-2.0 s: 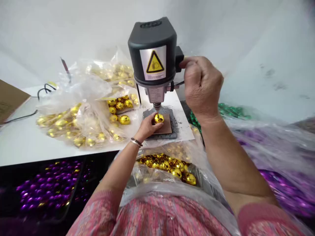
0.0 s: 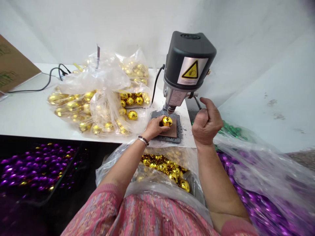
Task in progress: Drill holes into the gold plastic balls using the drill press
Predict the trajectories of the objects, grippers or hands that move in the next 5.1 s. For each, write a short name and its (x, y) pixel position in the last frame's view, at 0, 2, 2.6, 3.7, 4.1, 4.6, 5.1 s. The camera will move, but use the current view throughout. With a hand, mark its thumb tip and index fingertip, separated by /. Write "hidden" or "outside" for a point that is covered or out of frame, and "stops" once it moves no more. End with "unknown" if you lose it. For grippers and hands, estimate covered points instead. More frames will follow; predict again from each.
gold faceted plastic ball: (167, 122) (167, 122) (167, 121) (167, 122) (168, 122) (162, 129) hidden
drill press lever with red knob: (199, 105) (206, 86) (204, 93) (201, 101) (202, 96) (203, 97) (198, 96)
left hand: (169, 129)/(168, 119) (169, 128)/(168, 118) (169, 128)/(167, 118) (169, 128)/(167, 119) (169, 127)/(167, 120) (163, 133)/(161, 123) unknown
right hand: (203, 111)/(198, 99) (220, 61)/(205, 73) (217, 80)/(204, 76) (208, 102)/(199, 93) (214, 91)/(202, 85) (213, 91)/(202, 83) (208, 92)/(199, 85)

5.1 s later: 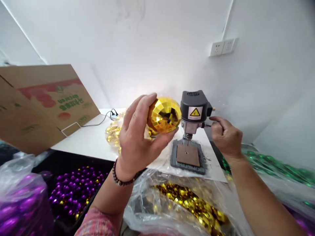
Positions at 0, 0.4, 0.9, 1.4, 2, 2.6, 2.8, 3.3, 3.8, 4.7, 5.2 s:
gold faceted plastic ball: (164, 116) hidden hidden hidden (176, 146) (185, 147) (186, 148) (188, 149) stops
right hand: (215, 123)/(208, 118) (214, 123)/(207, 118) (213, 123)/(208, 118) (213, 123)/(207, 117) (214, 122)/(208, 117) (215, 119)/(209, 116) (215, 119)/(210, 116) (217, 125)/(210, 120) (218, 128)/(213, 122) (217, 131)/(212, 125) (216, 132)/(212, 126)

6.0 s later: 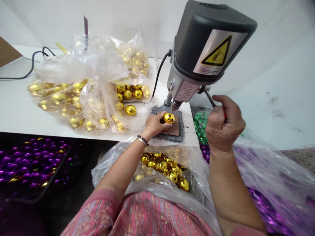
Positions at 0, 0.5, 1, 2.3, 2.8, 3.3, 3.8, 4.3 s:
gold faceted plastic ball: (169, 119) (169, 118) hidden (160, 122) hidden hidden hidden hidden
drill press lever with red knob: (212, 101) (210, 102) (208, 103) (218, 80) (220, 77) (222, 73) stops
right hand: (216, 107)/(209, 97) (213, 111)/(209, 99) (209, 114)/(207, 102) (249, 48)/(224, 59) unknown

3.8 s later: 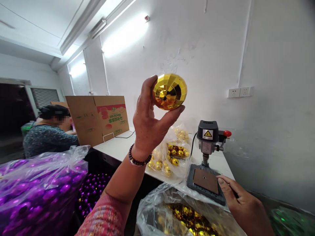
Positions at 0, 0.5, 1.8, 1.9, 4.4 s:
gold faceted plastic ball: (170, 92) (139, 111) (145, 128) (145, 129) (106, 179)
left hand: (185, 111)/(159, 72) (161, 122)/(136, 95) (158, 133)/(144, 119) (159, 133)/(143, 120) (123, 171)/(123, 171)
right hand: (219, 180)/(215, 176) (202, 189)/(200, 185) (189, 196)/(187, 191) (190, 196)/(188, 192) unknown

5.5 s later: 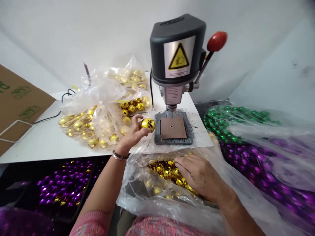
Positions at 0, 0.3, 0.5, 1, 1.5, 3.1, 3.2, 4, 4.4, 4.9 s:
gold faceted plastic ball: (148, 125) (154, 125) (160, 123) (168, 122) (172, 122) stops
drill press lever with red knob: (207, 60) (207, 60) (207, 60) (207, 60) (207, 60) (207, 60) (207, 60) (204, 91) (204, 94) (204, 96)
left hand: (149, 127)/(145, 117) (152, 121)/(153, 118) (164, 129)/(160, 117) (171, 128)/(166, 117) (175, 129)/(172, 117) stops
right hand: (179, 163)/(175, 163) (182, 165)/(177, 163) (185, 164)/(181, 163) (193, 162)/(189, 160) (195, 163)/(190, 160) outside/(219, 33) outside/(219, 33) (211, 84)/(210, 82) (211, 95)/(207, 86) (207, 102)/(202, 95)

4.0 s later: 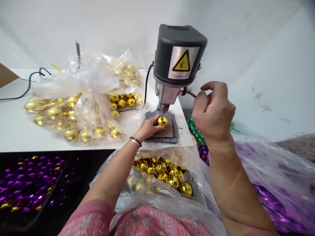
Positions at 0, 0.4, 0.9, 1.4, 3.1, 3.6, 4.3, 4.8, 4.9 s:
gold faceted plastic ball: hidden hidden hidden hidden hidden (112, 123) (129, 129) (126, 117) (133, 119)
drill press lever with red knob: (194, 96) (194, 99) (193, 101) (189, 102) (197, 85) stops
clear plastic bag of gold balls: (83, 107) (83, 107) (83, 107) (83, 107) hidden (90, 106) (86, 109) stops
right hand: (202, 90)/(200, 89) (200, 99)/(197, 92) (196, 105)/(192, 99) (192, 109)/(191, 103) (217, 57)/(200, 63) (220, 55)/(201, 62) (216, 62)/(200, 71) stops

